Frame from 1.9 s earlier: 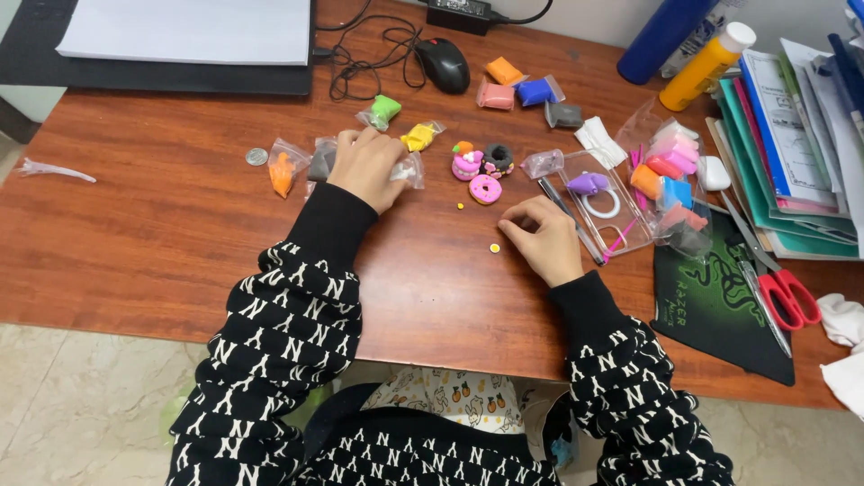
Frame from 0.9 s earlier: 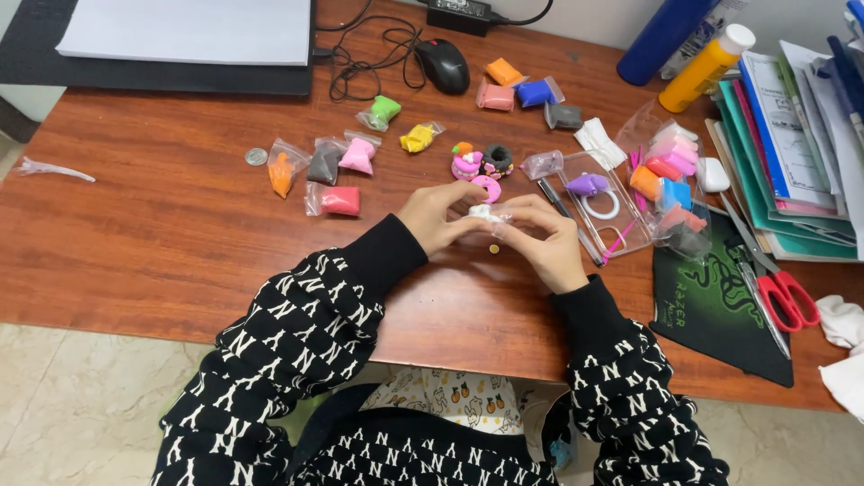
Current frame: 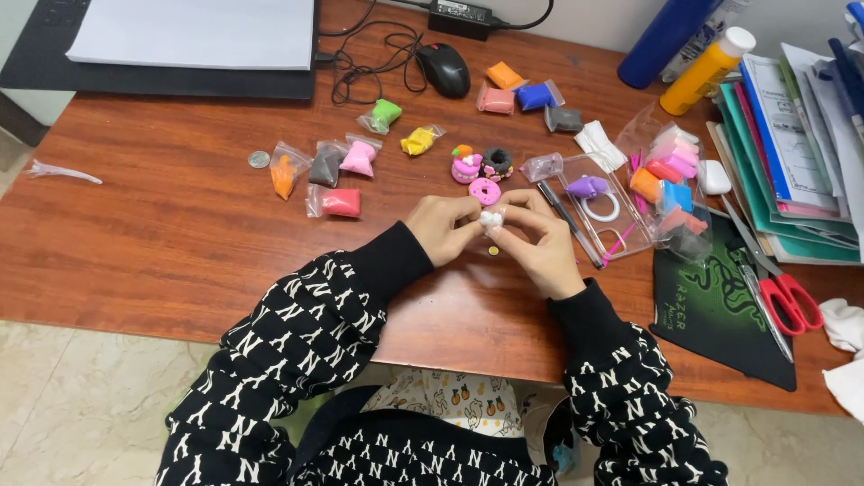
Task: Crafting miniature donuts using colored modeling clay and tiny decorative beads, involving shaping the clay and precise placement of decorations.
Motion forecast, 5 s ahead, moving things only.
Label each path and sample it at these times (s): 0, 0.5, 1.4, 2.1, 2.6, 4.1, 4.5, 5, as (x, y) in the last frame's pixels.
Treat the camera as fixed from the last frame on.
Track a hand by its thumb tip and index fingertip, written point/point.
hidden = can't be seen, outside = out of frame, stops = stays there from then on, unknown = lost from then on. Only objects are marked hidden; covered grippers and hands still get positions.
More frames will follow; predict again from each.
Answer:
small plastic bag of white clay: (490, 220) (498, 228) (415, 181) (407, 178) stops
small lump of white clay: hidden hidden (512, 210) (505, 219) (500, 226) (501, 228) (501, 221) (506, 217)
left hand: (484, 224)/(474, 231) (488, 233)/(486, 230) (400, 182)/(411, 160) (505, 217)/(507, 217) stops
right hand: (487, 232)/(484, 214) (495, 239)/(495, 232) (512, 220)/(511, 207) (503, 215)/(501, 215) (498, 224)/(500, 213) (496, 229)/(498, 217) (502, 224)/(507, 214) (510, 215)/(513, 207)

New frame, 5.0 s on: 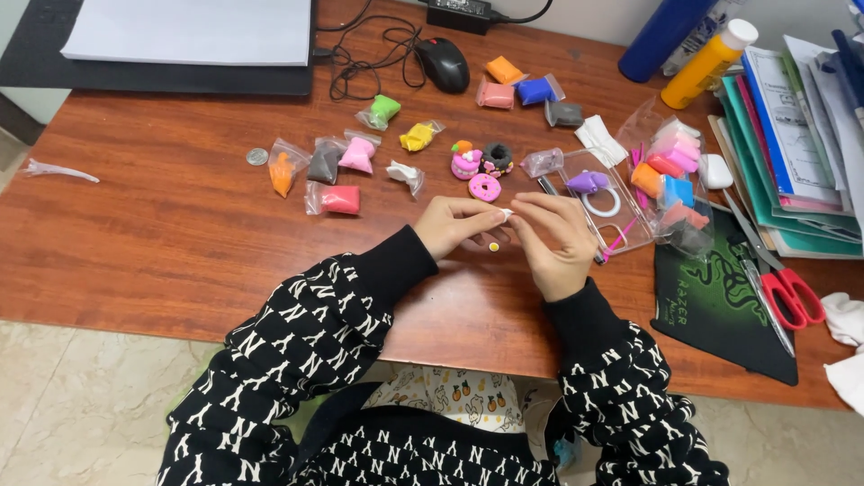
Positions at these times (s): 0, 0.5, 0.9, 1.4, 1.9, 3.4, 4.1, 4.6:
tiny bit of white clay: hidden hidden hidden hidden hidden (519, 207) (494, 222) hidden
left hand: (502, 220)/(511, 219) (503, 220)/(512, 217) (500, 220)/(509, 217) (498, 222)/(500, 211) (501, 224)/(502, 215) (441, 208)/(442, 200) (491, 209)/(495, 212) (498, 227)/(502, 218)

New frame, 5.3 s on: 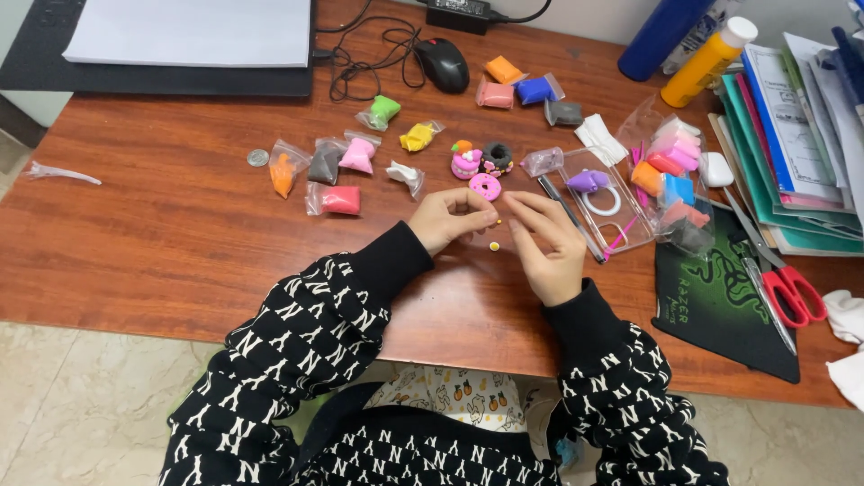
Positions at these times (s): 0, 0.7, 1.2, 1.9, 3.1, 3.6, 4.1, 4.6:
left hand: (494, 217)/(492, 213) (497, 222)/(506, 216) (486, 198)/(496, 200) (491, 207)/(503, 210) (496, 221)/(501, 219) stops
right hand: (512, 217)/(506, 196) (501, 217)/(499, 209) (512, 214)/(516, 218) (506, 216)/(507, 212) (500, 222)/(500, 211) (499, 220)/(498, 216) (498, 220)/(498, 217) (504, 221)/(504, 226)

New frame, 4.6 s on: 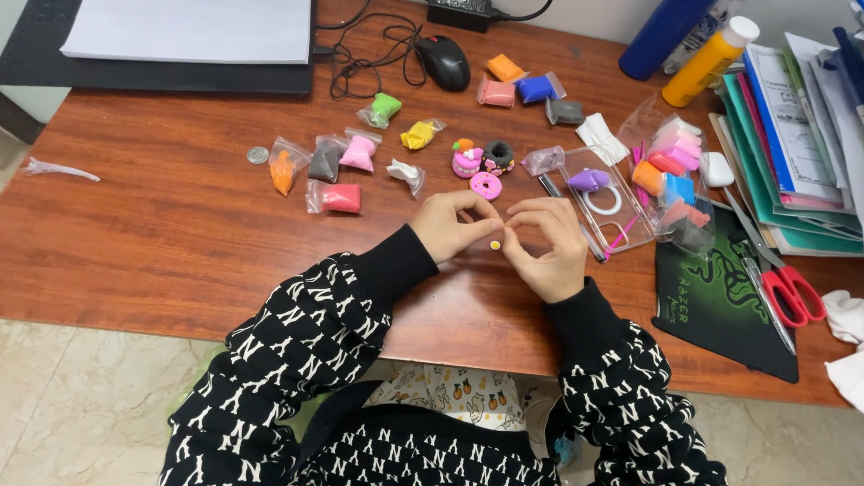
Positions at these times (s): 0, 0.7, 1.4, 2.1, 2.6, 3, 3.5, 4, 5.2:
left hand: (499, 225)/(498, 218) (436, 160)/(440, 158) (434, 208)/(435, 204) (442, 215)/(437, 201) (452, 213)/(448, 184) (454, 213)/(450, 182) (453, 212)/(450, 180) (450, 211)/(447, 183) (436, 209)/(438, 199)
right hand: (506, 221)/(507, 225) (523, 213)/(519, 201) (529, 207)/(530, 202) (515, 216)/(515, 205) (511, 219)/(510, 205) (514, 215)/(511, 204) (521, 211)/(518, 204) (518, 212)/(515, 203) (512, 218)/(511, 205)

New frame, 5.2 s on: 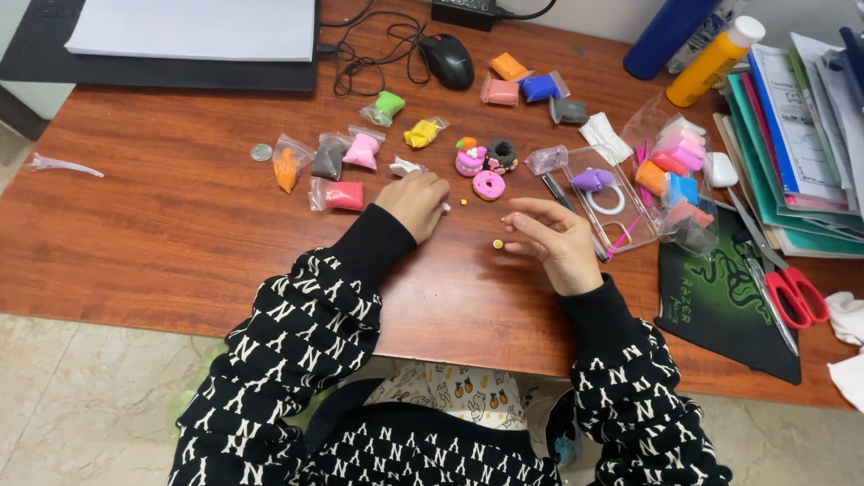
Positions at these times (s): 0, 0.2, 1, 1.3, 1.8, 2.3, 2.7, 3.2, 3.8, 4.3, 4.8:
small lump of white clay: (445, 207) (474, 215) hidden hidden hidden (429, 205) (429, 205) (429, 205) (429, 205) hidden hidden
left hand: (439, 208)/(441, 198) (470, 218)/(473, 208) (488, 231)/(490, 228) (487, 230)/(488, 227) (434, 204)/(435, 196) (506, 230)/(519, 228) (503, 221)/(513, 220) (504, 228)/(507, 224) (502, 222)/(510, 219) (498, 215)/(502, 210) (501, 221)/(500, 217)
right hand: (515, 218)/(514, 204) (505, 222)/(508, 207) (494, 230)/(491, 225) (498, 230)/(498, 227) (517, 212)/(517, 207) (499, 223)/(497, 216) (508, 217)/(507, 217) (500, 224)/(503, 215) (502, 224)/(503, 209) (499, 218)/(497, 204) (498, 222)/(495, 205)

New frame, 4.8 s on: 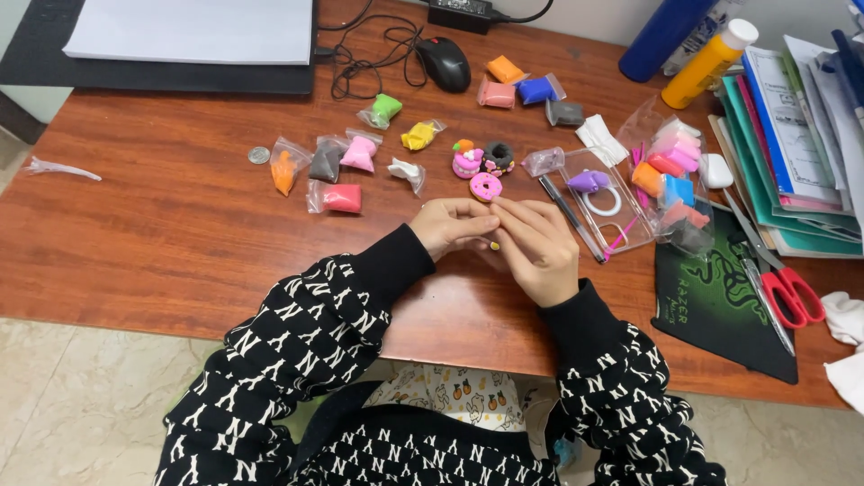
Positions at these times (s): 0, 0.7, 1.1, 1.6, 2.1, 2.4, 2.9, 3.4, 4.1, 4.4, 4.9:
left hand: (497, 222)/(497, 218) (495, 225)/(498, 194) (494, 214)/(497, 188) (488, 205)/(491, 185) (484, 201)/(488, 185) (483, 201)/(488, 186) (483, 200)/(488, 187) (481, 201)/(487, 187) (481, 199)/(486, 186) (481, 199)/(486, 185) (476, 193)/(486, 186)
right hand: (494, 223)/(492, 206) (492, 224)/(494, 209) (507, 219)/(506, 214) (515, 215)/(513, 204) (516, 214)/(513, 206) (512, 215)/(517, 206) (511, 216)/(518, 206) (515, 217)/(522, 212) (516, 217)/(519, 209) (533, 207)/(521, 215) (520, 215)/(518, 199)

